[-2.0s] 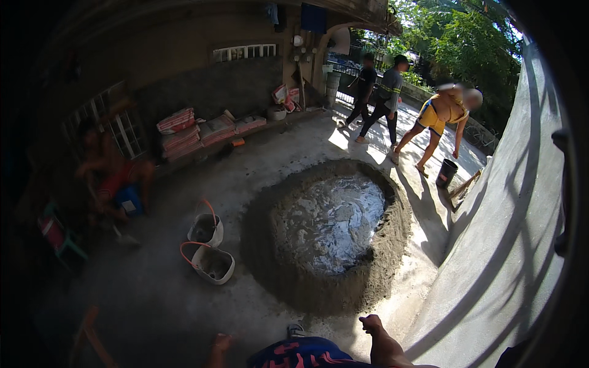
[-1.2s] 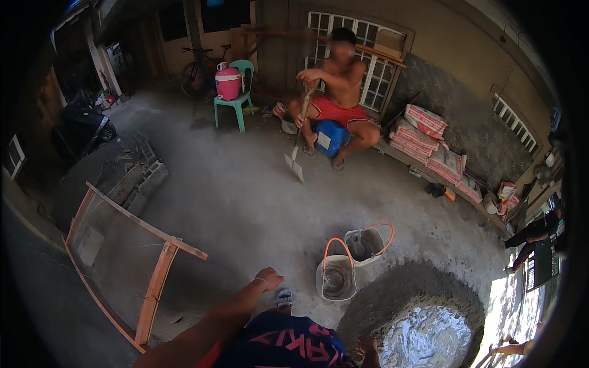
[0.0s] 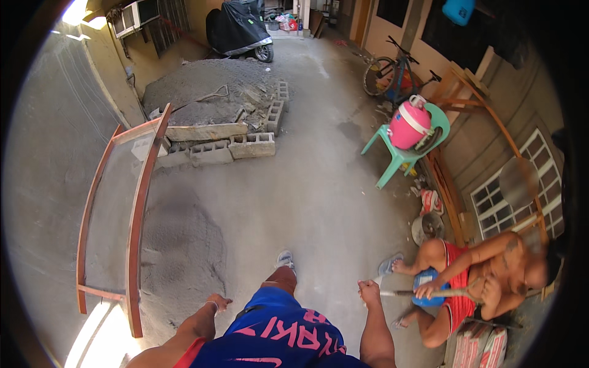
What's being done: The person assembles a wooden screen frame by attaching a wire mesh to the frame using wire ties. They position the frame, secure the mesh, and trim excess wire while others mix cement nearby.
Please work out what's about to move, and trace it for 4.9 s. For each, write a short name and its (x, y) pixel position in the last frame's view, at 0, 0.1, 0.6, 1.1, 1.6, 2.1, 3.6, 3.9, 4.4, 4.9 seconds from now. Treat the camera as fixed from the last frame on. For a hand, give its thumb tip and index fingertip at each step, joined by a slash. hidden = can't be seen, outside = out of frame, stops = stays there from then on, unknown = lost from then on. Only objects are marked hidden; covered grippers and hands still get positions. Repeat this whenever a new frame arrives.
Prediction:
wooden screen frame with wire mesh: (112, 213) (112, 213) (112, 213) (112, 213) (115, 208) (122, 230) (101, 248) (114, 247) (117, 242) (124, 255)
shovel with black D-grip: (137, 99) (137, 99) (137, 99) (137, 99) (137, 99) (137, 99) (135, 106) (120, 99) (129, 62) (140, 66)
left hand: (226, 308)/(227, 305) (232, 289)/(232, 287) (258, 175)/(255, 180) (227, 168)/(221, 174) (160, 124)/(151, 123) (159, 142)/(155, 144) (139, 152)/(136, 156) (140, 155)/(138, 157) (136, 151)/(130, 151) (135, 150)/(133, 151)
right hand: (359, 284)/(361, 289) (360, 270)/(362, 275) (354, 244)/(355, 245) (323, 101)/(325, 103) (298, 140)/(298, 141) (254, 119)/(256, 119) (137, 99)/(140, 99) (126, 101)/(128, 100) (130, 51)/(130, 49) (142, 40)/(140, 40)

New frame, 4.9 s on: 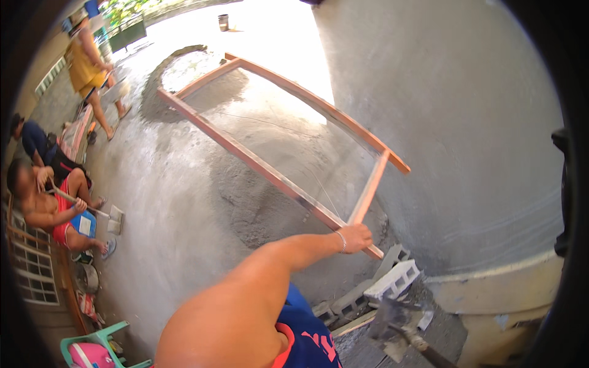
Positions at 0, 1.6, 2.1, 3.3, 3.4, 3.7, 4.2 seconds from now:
wooden screen frame with wire mesh: (281, 138) (402, 177) (402, 177) hidden hidden hidden hidden
shovel with black D-grip: (433, 355) (166, 165) (176, 154) (154, 79) (154, 79) (141, 72) (127, 63)
left hand: (361, 246)/(365, 243) (118, 266)/(118, 271) (110, 216)/(110, 223) (105, 124)/(104, 130) (105, 126)/(105, 132) (103, 123)/(103, 129) (100, 108)/(99, 113)

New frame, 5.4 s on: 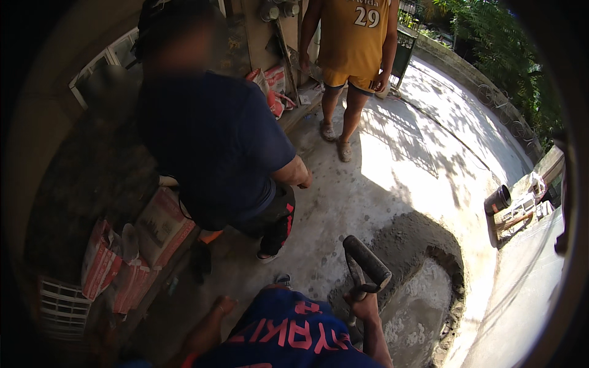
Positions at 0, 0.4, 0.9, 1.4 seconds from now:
shovel with black D-grip: (357, 296) (367, 269) (409, 213) (450, 162)
left hand: (236, 303)/(231, 302) (260, 262)/(254, 262) (325, 197)/(317, 197) (363, 163)/(355, 164)
right hand: (344, 298)/(351, 293) (363, 267)/(366, 261) (408, 215)/(409, 212) (446, 158)/(448, 160)

